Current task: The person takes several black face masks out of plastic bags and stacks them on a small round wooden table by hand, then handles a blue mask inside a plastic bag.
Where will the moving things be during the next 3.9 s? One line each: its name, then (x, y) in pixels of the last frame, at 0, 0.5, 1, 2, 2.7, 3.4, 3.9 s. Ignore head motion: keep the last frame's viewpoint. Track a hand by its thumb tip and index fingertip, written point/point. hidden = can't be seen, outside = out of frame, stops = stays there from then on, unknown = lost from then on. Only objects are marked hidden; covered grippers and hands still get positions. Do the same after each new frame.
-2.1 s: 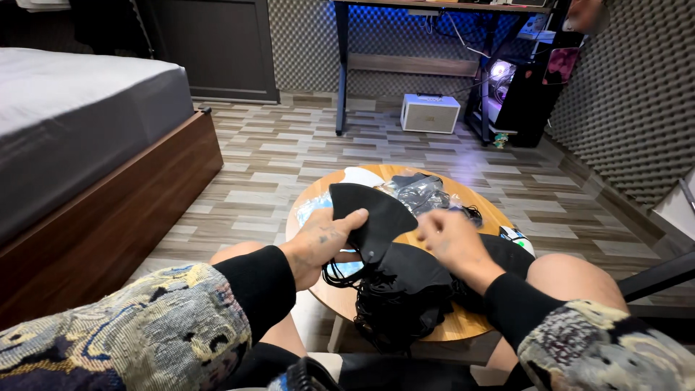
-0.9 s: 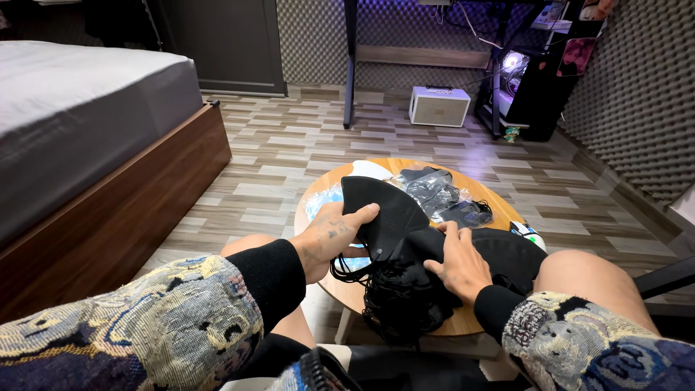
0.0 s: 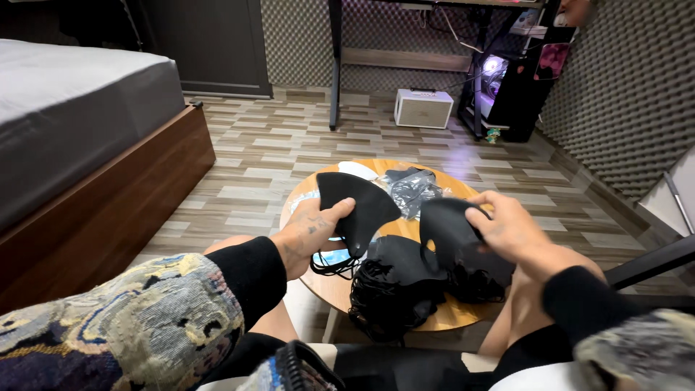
stack of black face masks: (358, 206) (350, 197) (377, 211) (390, 217) (386, 215) (365, 203) (371, 206)
black face mask: (452, 230) (390, 226) (383, 211) (392, 217) (388, 215) hidden hidden
left hand: (357, 196)/(350, 210) (370, 210)/(368, 221) (358, 160)/(388, 207) (360, 161)/(368, 171) (369, 143)/(378, 175) (361, 193)/(360, 201) (365, 198)/(366, 206)
right hand: (467, 217)/(461, 206) (406, 199)/(409, 195) (403, 187)/(410, 190) (404, 194)/(399, 208) (404, 189)/(395, 198) (399, 251)/(402, 244) (407, 264)/(410, 260)

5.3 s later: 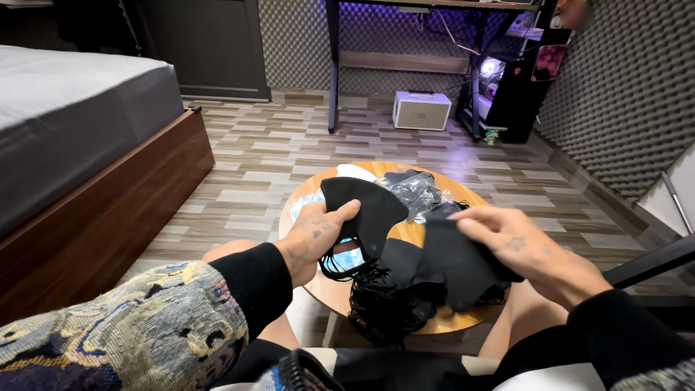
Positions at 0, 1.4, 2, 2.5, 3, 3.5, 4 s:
stack of black face masks: (366, 210) (404, 223) (403, 226) (405, 227) (400, 232) (365, 211) (363, 213)
black face mask: (460, 258) (408, 223) (407, 225) (409, 227) (402, 232) hidden hidden
left hand: (362, 201)/(362, 211) (378, 168)/(379, 171) (374, 170)/(380, 176) (378, 169)/(384, 177) (400, 226)/(399, 240) (359, 209)/(361, 220) (353, 212)/(357, 222)
right hand: (460, 222)/(448, 218) (417, 195)/(414, 215) (406, 193)/(394, 212) (405, 194)/(393, 211) (405, 194)/(403, 211) (399, 264)/(408, 251) (404, 278)/(415, 257)

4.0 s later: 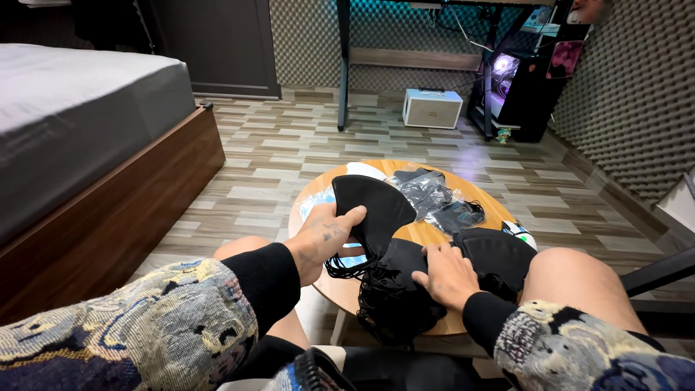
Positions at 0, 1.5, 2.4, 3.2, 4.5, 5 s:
stack of black face masks: (375, 209) (381, 199) (414, 220) (422, 228) (376, 200) (377, 199)
black face mask: (406, 269) (419, 235) (419, 223) (425, 227) hidden hidden
left hand: (365, 207)/(368, 217) (405, 216)/(404, 232) (412, 174)/(413, 214) (397, 177)/(403, 180) (368, 202)/(372, 208) (369, 199)/(369, 203)
right hand: (414, 275)/(425, 253) (432, 212)/(431, 208) (427, 201)/(433, 198) (428, 199)/(415, 220) (410, 283)/(416, 266) (420, 273)/(430, 263)

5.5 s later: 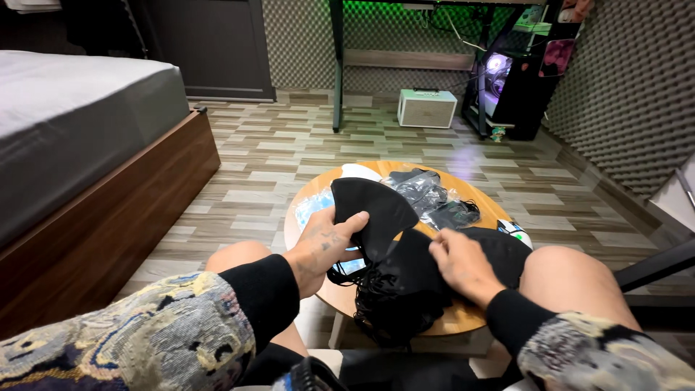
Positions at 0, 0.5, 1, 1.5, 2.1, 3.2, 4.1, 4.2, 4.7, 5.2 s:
stack of black face masks: (374, 213) (376, 213) (386, 208) (402, 227) (413, 216) (401, 214) (382, 215) stops
black face mask: (415, 261) (440, 283) (410, 237) (411, 231) (415, 216) hidden hidden hidden hidden hidden
black face mask: hidden hidden hidden hidden hidden hidden (404, 275) (404, 275) (412, 269) (423, 257)
left hand: (367, 212)/(366, 215) (368, 217)/(372, 225) (407, 225)/(401, 242) (404, 183)/(410, 225) (394, 168)/(394, 173) (395, 211)/(392, 223) (370, 214)/(375, 224) (370, 214)/(375, 225) (377, 211)/(376, 223) (374, 210)/(375, 220)
right hand: (431, 246)/(430, 244) (442, 241)/(462, 266) (421, 220)/(429, 218) (422, 207)/(427, 203) (429, 196)/(417, 212) (442, 180)/(418, 206) (414, 278)/(423, 273) (417, 282)/(427, 264) (427, 272)/(434, 253) (440, 231)/(439, 224)

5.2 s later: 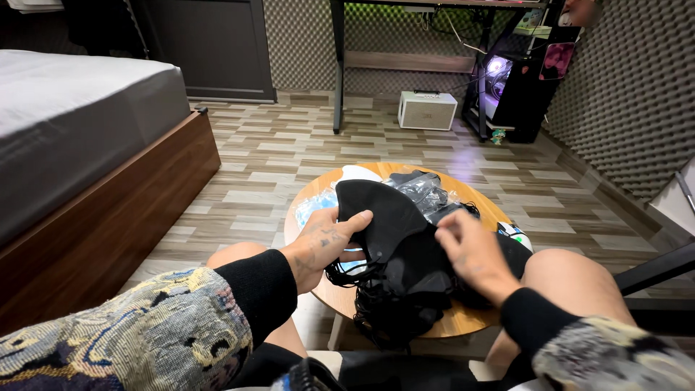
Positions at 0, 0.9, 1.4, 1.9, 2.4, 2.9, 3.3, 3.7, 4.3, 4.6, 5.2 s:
stack of black face masks: (380, 214) (392, 219) (405, 220) (410, 211) (406, 217) (389, 214) (359, 236) (369, 225) (370, 219) (363, 213) (378, 220)
black face mask: (421, 258) (404, 220) (409, 220) (413, 211) (408, 217) hidden hidden hidden hidden hidden hidden
black face mask: hidden hidden hidden hidden hidden (410, 274) (410, 274) (409, 273) (425, 249) (455, 265) (396, 230)
left hand: (372, 211)/(373, 222) (404, 228)/(396, 238) (409, 198)/(409, 226) (386, 158)/(392, 172) (377, 161)/(391, 166) (398, 208)/(387, 219) (356, 230)/(357, 230) (369, 218)/(362, 230) (370, 212)/(362, 224) (359, 206)/(364, 212) (393, 230)/(386, 233)
right hand: (438, 233)/(438, 226) (417, 197)/(426, 202) (422, 194)/(432, 191) (431, 183)/(422, 205) (429, 188)/(421, 214) (450, 196)/(430, 211) (416, 278)/(428, 262) (423, 274)/(433, 262) (447, 230)/(443, 224) (466, 240)/(464, 252) (408, 219)/(416, 214)

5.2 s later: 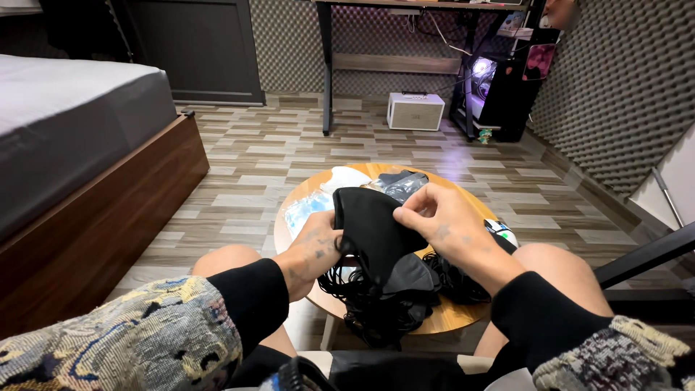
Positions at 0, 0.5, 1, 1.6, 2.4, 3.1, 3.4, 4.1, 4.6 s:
stack of black face masks: (365, 219) (383, 224) (392, 213) (388, 206) (361, 203) (444, 231) (450, 241) (446, 253) (446, 257)
black face mask: (380, 228) (389, 225) (396, 212) (389, 204) hidden hidden hidden hidden hidden
clear plastic bag with blue mask: (307, 212) (307, 212) (307, 212) (307, 212) (307, 212) (307, 212) (307, 212) (307, 212) (328, 217)
left hand: (380, 229)/(374, 233) (383, 202)/(381, 228) (349, 151)/(364, 159) (347, 150)/(366, 160) (358, 199)/(353, 210) (323, 228)/(308, 236) (297, 264)/(282, 263) (294, 256)/(287, 256) (322, 226)/(319, 225)
right hand: (396, 218)/(403, 213) (401, 202)/(410, 198) (410, 194)/(405, 214) (405, 189)/(403, 213) (416, 214)/(400, 232) (446, 216)/(453, 225) (445, 221)/(455, 237) (445, 235)/(451, 248) (453, 241)/(446, 243)

